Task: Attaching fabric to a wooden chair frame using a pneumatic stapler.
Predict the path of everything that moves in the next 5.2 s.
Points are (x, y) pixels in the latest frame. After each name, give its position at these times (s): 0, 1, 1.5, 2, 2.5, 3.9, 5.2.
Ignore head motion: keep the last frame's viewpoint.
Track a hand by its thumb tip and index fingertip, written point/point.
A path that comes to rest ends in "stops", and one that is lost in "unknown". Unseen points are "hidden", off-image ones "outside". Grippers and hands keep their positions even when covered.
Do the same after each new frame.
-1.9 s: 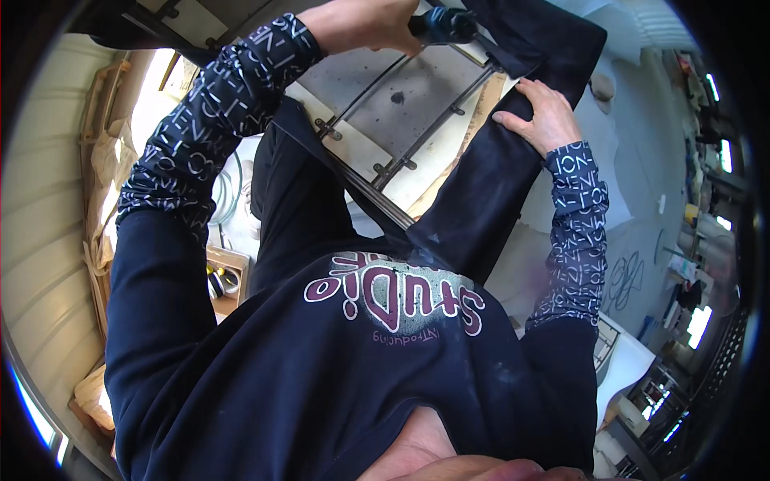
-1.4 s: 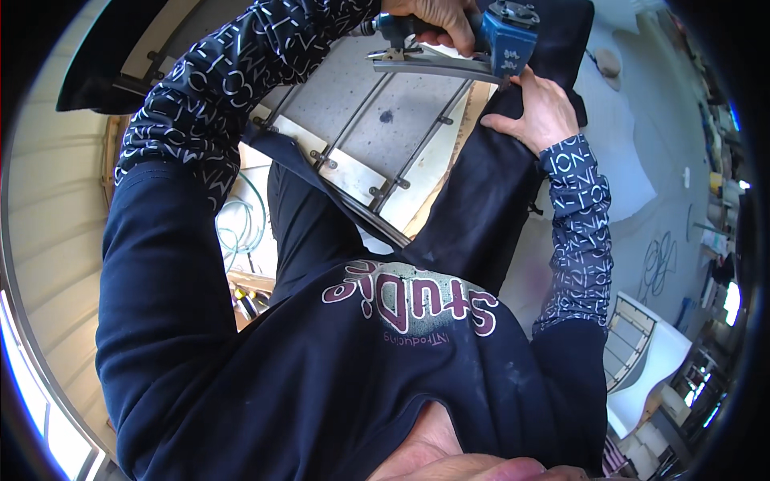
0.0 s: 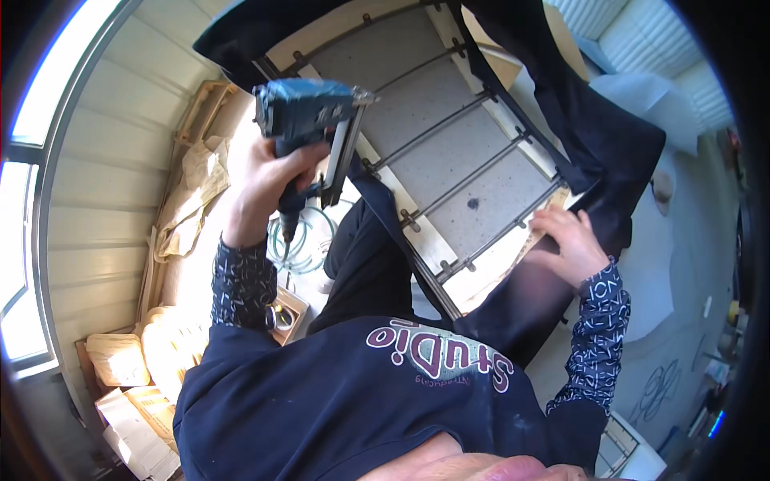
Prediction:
blue pneumatic stapler: (307, 130) (254, 214) (230, 257) (228, 234) (240, 236) (302, 266) (302, 266)
wooden chair frame with black fabric cover: (451, 162) (462, 153) (489, 177) (498, 174) (513, 173) (470, 227) (479, 188)
left hand: (321, 149)/(322, 144) (263, 222)/(260, 226) (236, 257)/(234, 265) (235, 239)/(232, 242) (244, 243)/(242, 247) (353, 147)/(360, 124) (400, 76)/(427, 81)
right hand: (531, 257)/(537, 227) (471, 290)/(465, 264) (561, 324)/(556, 308) (444, 235)/(445, 186) (438, 216)/(421, 185) (487, 322)/(485, 298) (435, 91)/(421, 97)

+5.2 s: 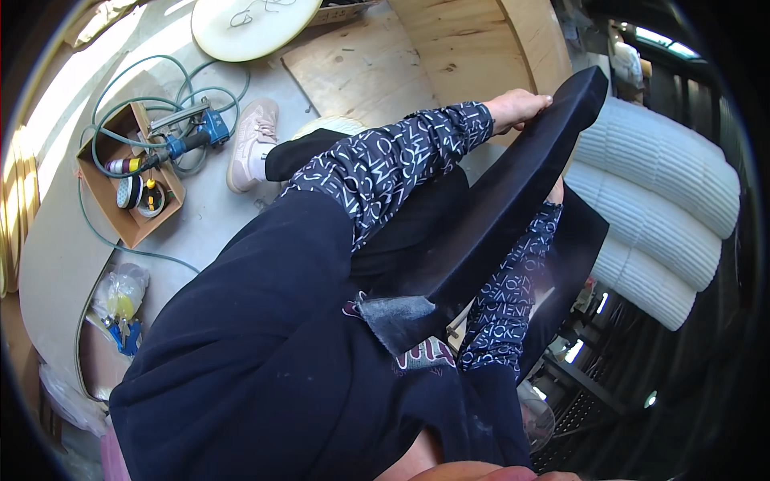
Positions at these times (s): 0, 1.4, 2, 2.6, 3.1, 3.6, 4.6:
wooden chair frame with black fabric cover: (505, 216) (501, 256) (500, 246) (498, 238) (515, 248) (509, 261) (510, 262)
left hand: (551, 102)/(547, 119) (521, 134)/(519, 89) (534, 110)/(509, 81) (560, 86)/(544, 38) (490, 145)/(550, 63) (417, 272)/(472, 208) (503, 154)/(503, 146)
right hand: (557, 141)/(540, 126) (523, 107)/(515, 107) (523, 104)/(513, 100) (517, 95)/(505, 91) (533, 96)/(518, 91) (530, 92)/(521, 92) (553, 120)/(545, 120)

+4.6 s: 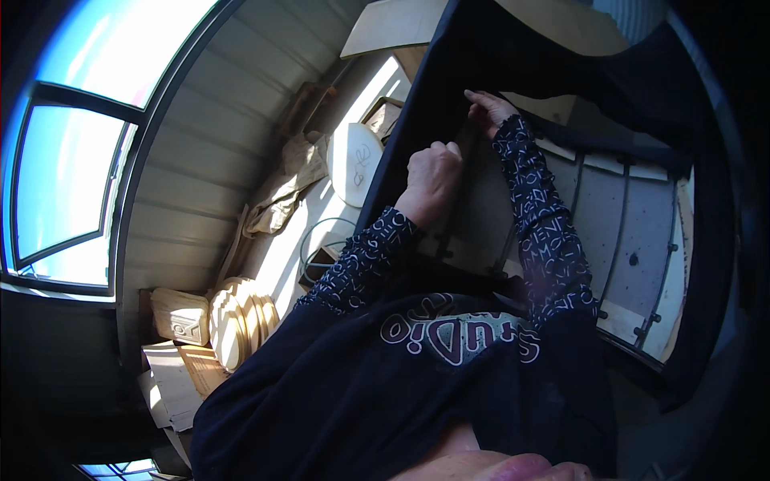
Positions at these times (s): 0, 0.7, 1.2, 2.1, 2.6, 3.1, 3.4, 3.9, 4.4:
blue pneumatic stapler: (344, 265) (344, 265) (344, 265) (354, 247) (264, 108) (428, 57) (431, 57) (435, 53) (385, 26)
wooden chair frame with black fabric cover: (565, 204) (537, 192) (531, 196) (532, 188) stops
left hand: (440, 159)/(438, 155) (412, 172)/(414, 168) (278, 255)/(277, 256) (352, 251)/(351, 250) (289, 124)/(290, 119) (410, 71)/(404, 68) (412, 70)/(406, 68) (417, 64)/(409, 59) (384, 34)/(373, 34)
right hand: (459, 89)/(465, 91) (417, 109)/(423, 113) (435, 115)/(444, 114) (453, 97)/(459, 97) (442, 99)/(448, 98) (432, 101)/(437, 97) (425, 100)/(434, 97) (428, 100)/(442, 95) (430, 100)/(434, 100)

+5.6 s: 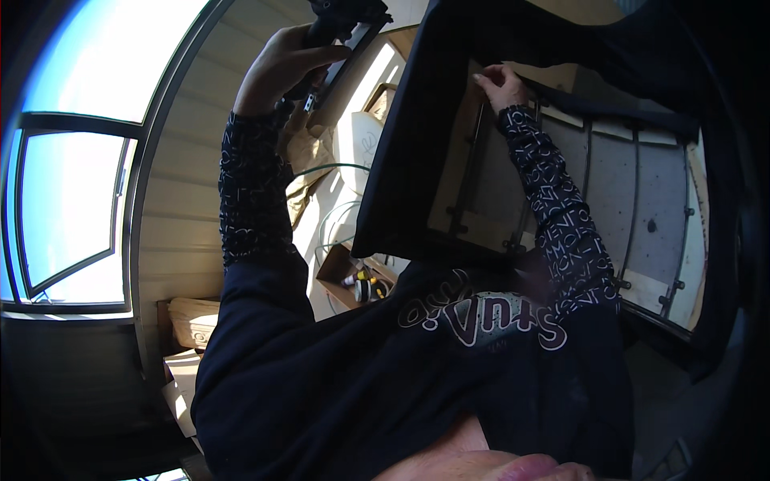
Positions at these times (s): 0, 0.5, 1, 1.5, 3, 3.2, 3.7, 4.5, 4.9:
blue pneumatic stapler: (334, 34) (352, 199) hidden hidden (588, 247) hidden hidden hidden hidden
wooden chair frame with black fabric cover: (571, 180) (560, 183) (560, 183) (560, 183) (561, 182) (575, 186) (577, 203) (580, 200) (579, 207)
left hand: (346, 56)/(338, 56) (353, 206)/(353, 208) (380, 237)/(378, 239) (378, 226)/(390, 225) (710, 130)/(710, 142) (680, 116)/(683, 127) (677, 121)/(675, 103) (688, 109)/(689, 116) (688, 113)/(689, 119)
right hand: (470, 78)/(477, 75) (454, 181)/(455, 170) (385, 362)/(376, 325) unknown

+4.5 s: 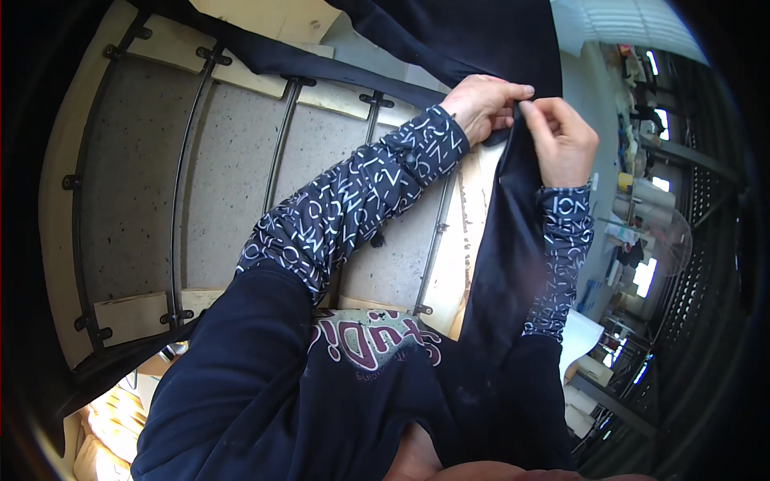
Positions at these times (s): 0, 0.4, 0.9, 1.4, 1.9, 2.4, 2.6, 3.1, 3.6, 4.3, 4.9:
left hand: (528, 89)/(522, 96) (523, 93)/(521, 100) (515, 91)/(511, 98) (530, 113)/(524, 115) (509, 128)/(499, 131) (490, 83)/(498, 74) (495, 96)/(509, 78) (498, 90)/(504, 89) (442, 60)/(455, 51) (516, 110)/(502, 112) (504, 109)/(497, 107)
right hand: (538, 104)/(544, 110) (550, 108)/(538, 103) (560, 105)/(542, 97) (581, 96)/(555, 99) (528, 94)/(562, 67) (527, 91)/(536, 61) (524, 95)/(532, 64) (540, 74)/(559, 56) unknown

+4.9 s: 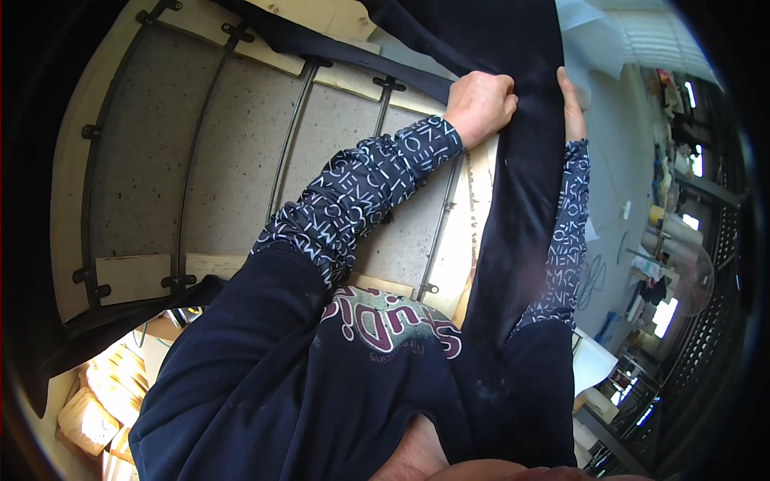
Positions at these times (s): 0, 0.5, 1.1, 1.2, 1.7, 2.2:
left hand: (512, 97)/(505, 95) (509, 98)/(501, 101) (515, 118)/(503, 123) (511, 124)/(495, 125) (508, 84)/(508, 83) (500, 126)/(531, 114)
right hand: (557, 73)/(541, 76) (548, 84)/(549, 89) (527, 103)/(561, 88) (526, 107)/(560, 91) (514, 117)/(572, 89) (577, 113)/(540, 96)

